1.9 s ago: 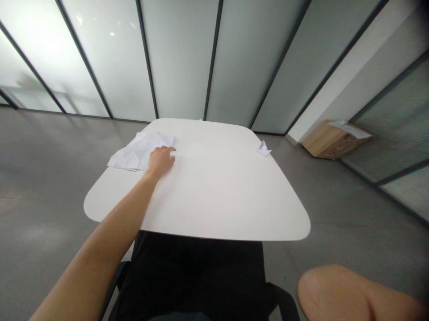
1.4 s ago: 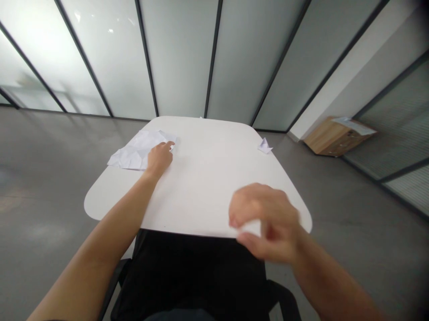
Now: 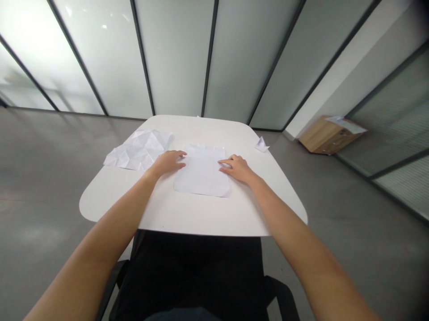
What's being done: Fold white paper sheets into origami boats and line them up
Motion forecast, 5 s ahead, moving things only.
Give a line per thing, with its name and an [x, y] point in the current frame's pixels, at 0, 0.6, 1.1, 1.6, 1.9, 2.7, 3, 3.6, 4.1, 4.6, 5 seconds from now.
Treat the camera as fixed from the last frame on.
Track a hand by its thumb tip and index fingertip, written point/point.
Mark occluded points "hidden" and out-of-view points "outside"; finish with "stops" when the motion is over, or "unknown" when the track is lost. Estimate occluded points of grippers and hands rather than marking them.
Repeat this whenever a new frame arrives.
white paper sheet: [202, 169] [204, 168] [205, 167] [208, 166] [212, 166] [206, 165] [206, 165] [206, 163] [208, 165] [206, 170] [206, 169]
left hand: [184, 164]/[186, 155] [188, 163]/[188, 148] [189, 163]/[185, 144] [190, 163]/[189, 147] [193, 162]/[187, 144] [189, 155]/[183, 143] [188, 157]/[185, 149] [190, 157]/[186, 155] [189, 156]/[187, 157] [187, 154]/[190, 155] [188, 163]/[193, 158]
right hand: [220, 168]/[218, 162] [222, 164]/[224, 161] [223, 163]/[221, 159] [226, 154]/[231, 148] [227, 155]/[232, 147] [224, 159]/[229, 152] [225, 161]/[226, 155] [226, 163]/[230, 158] [229, 162]/[229, 158] [227, 164]/[226, 158] [226, 163]/[223, 158]

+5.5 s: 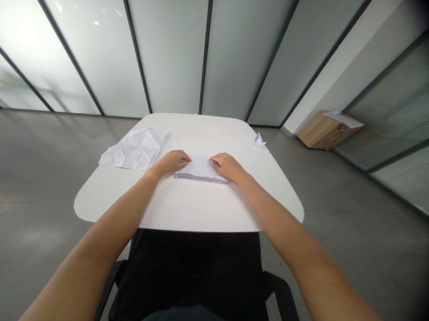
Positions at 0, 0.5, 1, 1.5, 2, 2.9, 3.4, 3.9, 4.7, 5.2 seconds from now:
left hand: [187, 163]/[191, 163] [178, 167]/[188, 163] [188, 175]/[192, 163] [180, 172]/[190, 165] [187, 167]/[183, 171] [191, 166]/[187, 149] [188, 163]/[187, 138] [186, 164]/[193, 154] [195, 166]/[198, 164] [183, 166]/[192, 166]

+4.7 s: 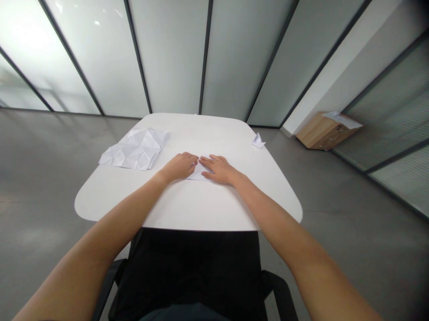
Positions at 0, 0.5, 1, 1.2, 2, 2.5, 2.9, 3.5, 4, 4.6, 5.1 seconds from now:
left hand: [194, 165]/[198, 164] [183, 166]/[192, 165] [196, 166]/[199, 164] [194, 165]/[199, 162] [193, 165]/[202, 159] [193, 165]/[202, 159] [193, 165]/[202, 158] [193, 165]/[203, 161] [199, 166]/[202, 162] stops

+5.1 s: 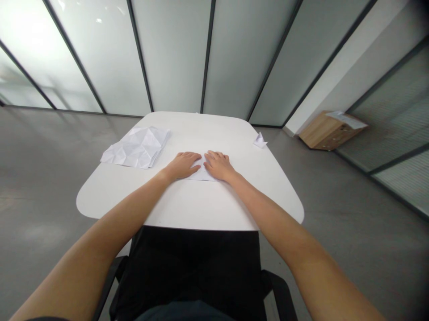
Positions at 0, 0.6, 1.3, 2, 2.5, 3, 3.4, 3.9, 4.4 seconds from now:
left hand: [200, 166]/[202, 160] [200, 166]/[205, 160] [200, 167]/[204, 161] [203, 165]/[203, 165] [202, 165]/[203, 164] [202, 168]/[203, 164] [201, 167]/[205, 165] [203, 175]/[205, 165] [200, 176]/[203, 166]
right hand: [204, 163]/[204, 156] [205, 163]/[202, 156] [205, 164]/[201, 155] [204, 164]/[202, 156] [207, 165]/[204, 158] [227, 170]/[221, 171] [214, 171]/[206, 171] [207, 179]/[206, 170] [210, 169]/[208, 170]

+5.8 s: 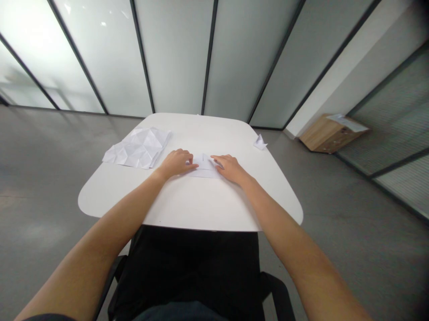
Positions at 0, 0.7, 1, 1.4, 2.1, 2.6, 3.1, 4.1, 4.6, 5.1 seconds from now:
left hand: [197, 166]/[190, 164] [197, 168]/[197, 157] [194, 168]/[196, 147] [190, 162]/[192, 158] [187, 166]/[193, 166] [193, 170]/[202, 167] [191, 166]/[193, 164] [187, 162]/[194, 156] [198, 162]/[200, 163] [194, 164]/[192, 161]
right hand: [217, 166]/[210, 157] [209, 170]/[209, 153] [213, 170]/[213, 151] [216, 165]/[216, 164] [217, 168]/[215, 168] [212, 172]/[205, 168] [216, 169]/[213, 166] [223, 165]/[220, 157] [210, 165]/[206, 165] [217, 167]/[218, 165]

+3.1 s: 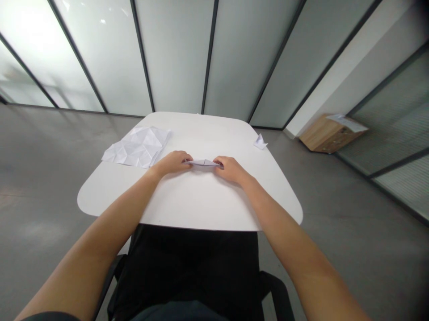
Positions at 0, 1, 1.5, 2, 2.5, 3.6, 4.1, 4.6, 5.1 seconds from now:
left hand: [191, 166]/[192, 164] [187, 161]/[193, 155] [197, 161]/[200, 162] [194, 163]/[192, 160] [200, 164]/[202, 160] [194, 153]/[199, 145] [192, 154]/[196, 152] [191, 160]/[196, 158] [192, 165]/[199, 164]
right hand: [216, 168]/[212, 165] [222, 164]/[220, 157] [210, 164]/[206, 164] [217, 166]/[218, 165] [212, 167]/[213, 163] [212, 159]/[223, 145] [215, 160]/[213, 155] [219, 162]/[211, 159] [218, 167]/[209, 165]

